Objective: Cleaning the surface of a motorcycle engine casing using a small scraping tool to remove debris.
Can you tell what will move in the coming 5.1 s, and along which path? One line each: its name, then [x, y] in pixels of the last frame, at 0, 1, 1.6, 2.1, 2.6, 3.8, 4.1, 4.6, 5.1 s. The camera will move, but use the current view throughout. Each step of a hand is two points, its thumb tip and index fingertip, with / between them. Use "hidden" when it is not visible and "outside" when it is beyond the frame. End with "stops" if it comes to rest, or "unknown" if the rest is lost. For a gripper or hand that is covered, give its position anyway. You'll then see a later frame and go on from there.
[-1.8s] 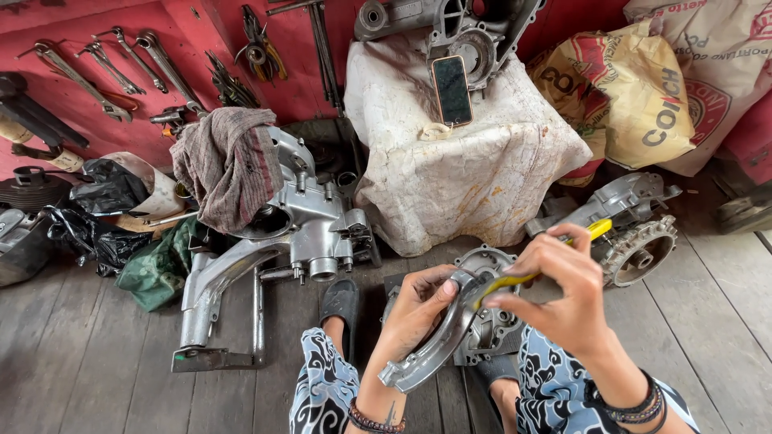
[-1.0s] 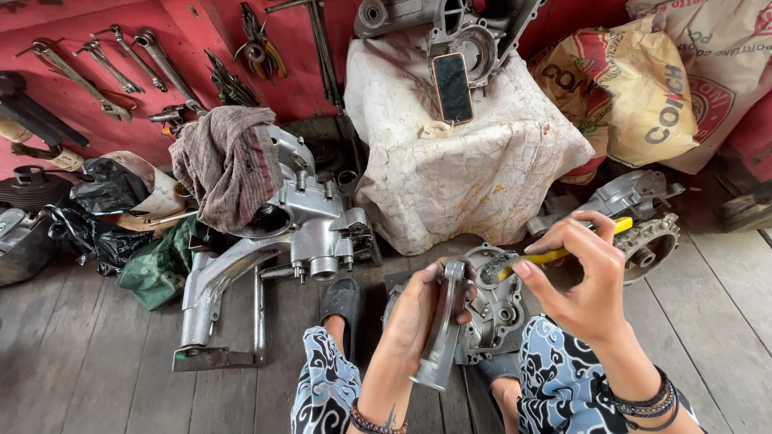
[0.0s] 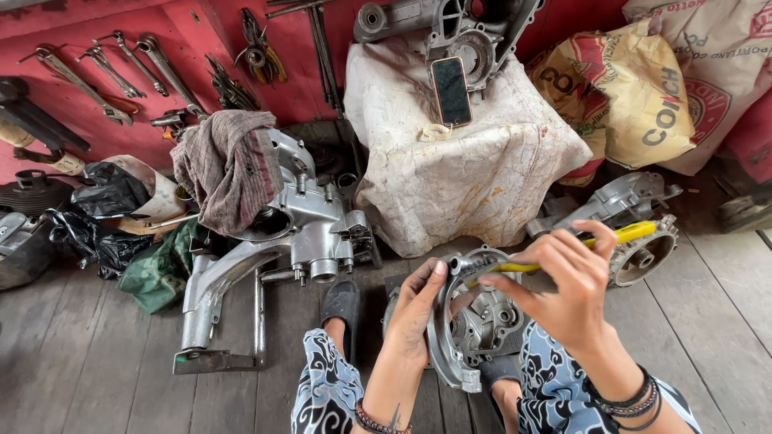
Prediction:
curved metal brake shoe: [440, 328] [448, 314] [447, 317] [448, 322] [447, 326] [441, 286] [443, 297] stops
yellow-handled wire brush: [562, 253] [537, 252] [545, 250] [537, 258] [547, 250] [540, 254] [541, 252] [535, 262] [530, 263]
left hand: [441, 264]/[450, 269] [427, 262]/[446, 259] [428, 262]/[446, 266] [430, 261]/[463, 266] [431, 260]/[463, 281] [472, 290]/[456, 276] [482, 293]/[458, 277] [473, 292]/[454, 275] [462, 297]/[454, 273]
right hand: [480, 271]/[509, 269] [483, 259]/[500, 254] [486, 256]/[507, 255] [476, 269]/[492, 270] [490, 258]/[507, 259] [501, 257]/[511, 258] [503, 258]/[514, 259] [487, 269]/[502, 274] [482, 273]/[498, 272]

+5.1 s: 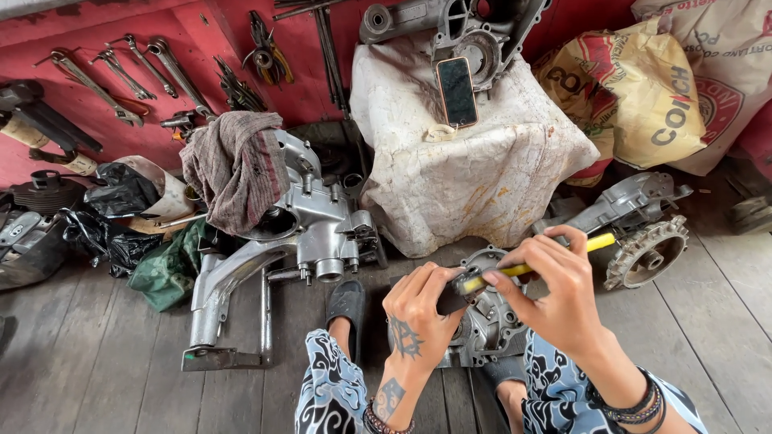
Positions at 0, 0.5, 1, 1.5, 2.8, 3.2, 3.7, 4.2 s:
curved metal brake shoe: [452, 297] [450, 294] [452, 294] [450, 292] [459, 281] stops
yellow-handled wire brush: [536, 264] [547, 255] [550, 253] [538, 262] [551, 265] [545, 270] stops
left hand: [467, 298]/[459, 274] [466, 294]/[453, 273] [477, 291]/[456, 276] [462, 295]/[455, 273] [485, 299]/[470, 254] [482, 296]/[467, 254] stops
right hand: [487, 274]/[503, 273] [495, 259]/[512, 263] [498, 258]/[515, 261] [487, 272]/[505, 273] [511, 257]/[525, 256] [502, 264]/[515, 262] [498, 273]/[512, 268] [503, 268]/[521, 269]

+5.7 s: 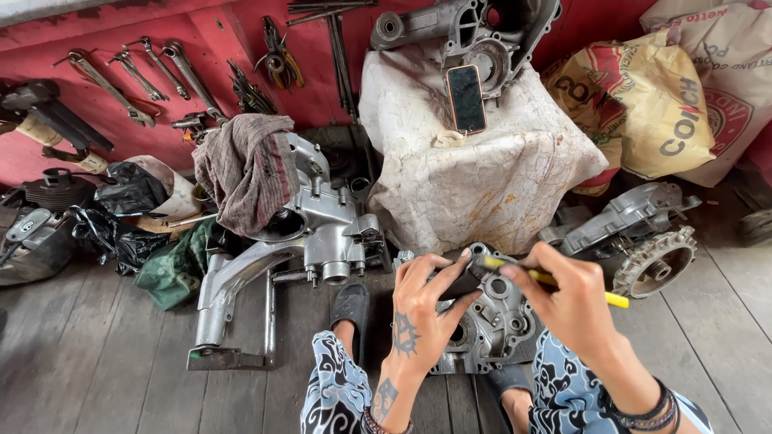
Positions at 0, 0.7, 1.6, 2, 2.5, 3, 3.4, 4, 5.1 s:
right hand: [505, 274]/[526, 277] [501, 284]/[517, 284] [500, 279]/[517, 280] [506, 272]/[526, 275] [508, 268]/[528, 273] [517, 254]/[540, 263] [514, 258]/[537, 267] [504, 282]/[524, 282] [510, 265]/[531, 272]

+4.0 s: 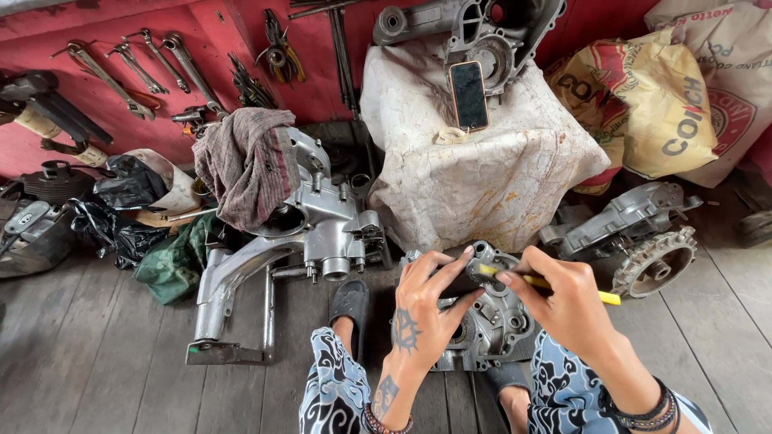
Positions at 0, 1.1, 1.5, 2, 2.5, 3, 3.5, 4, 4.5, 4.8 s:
yellow-handled wire brush: [548, 285] [559, 273] [556, 277] [556, 271] [564, 269] [564, 254] [556, 255] [565, 252] [559, 290] [561, 286]
right hand: [504, 280]/[525, 280] [511, 263]/[532, 270] [507, 269]/[530, 275] [513, 256]/[536, 263] [517, 248]/[540, 257] [528, 252]/[542, 253] [498, 291]/[527, 265] [503, 279]/[535, 261] [492, 285]/[538, 291] [494, 281]/[540, 287]

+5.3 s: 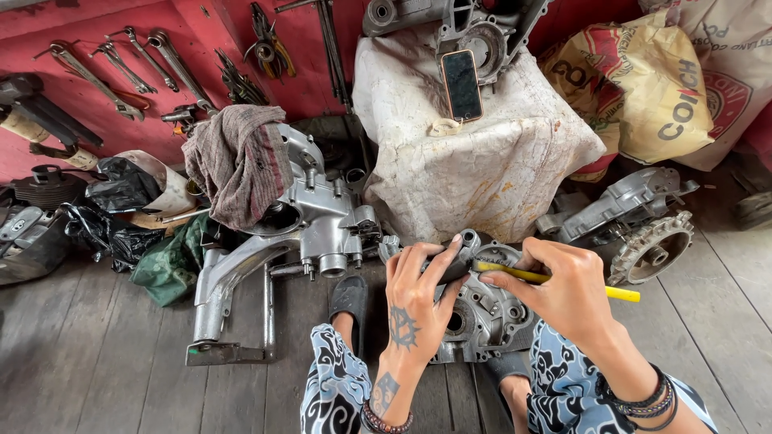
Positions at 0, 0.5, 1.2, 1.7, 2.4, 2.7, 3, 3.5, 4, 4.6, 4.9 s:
yellow-handled wire brush: [555, 281] [556, 282] [559, 281] [567, 268] [545, 271] [548, 271] [554, 269] [557, 266] [554, 271] stops
right hand: [485, 279]/[533, 280] [488, 281]/[536, 283] [492, 281]/[539, 282] [508, 266]/[548, 271] [494, 269]/[522, 271] [495, 270]/[521, 271] [502, 264]/[529, 267] [504, 258]/[532, 263] [501, 272]/[527, 272] stops

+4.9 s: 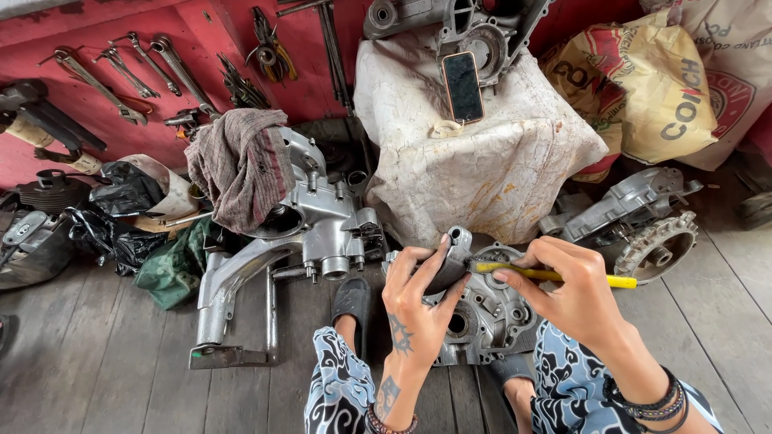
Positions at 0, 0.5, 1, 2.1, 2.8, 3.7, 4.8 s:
curved metal brake shoe: [449, 266] [460, 273] [454, 272] [459, 276] [463, 281] [469, 282] [451, 338]
yellow-handled wire brush: [552, 275] [552, 273] [555, 273] [554, 274] [567, 251] [573, 245] [580, 243]
left hand: [467, 278]/[451, 240] [471, 286]/[463, 243] [471, 284]/[460, 242] [478, 290]/[467, 248] [483, 296]/[473, 255] [480, 301]/[479, 258] [464, 273]/[493, 274]
right hand: [500, 277]/[526, 275] [501, 274]/[523, 271] [498, 269]/[524, 274] [505, 279]/[529, 279] [525, 269]/[539, 258] [524, 267]/[538, 254] [517, 284]/[538, 264]

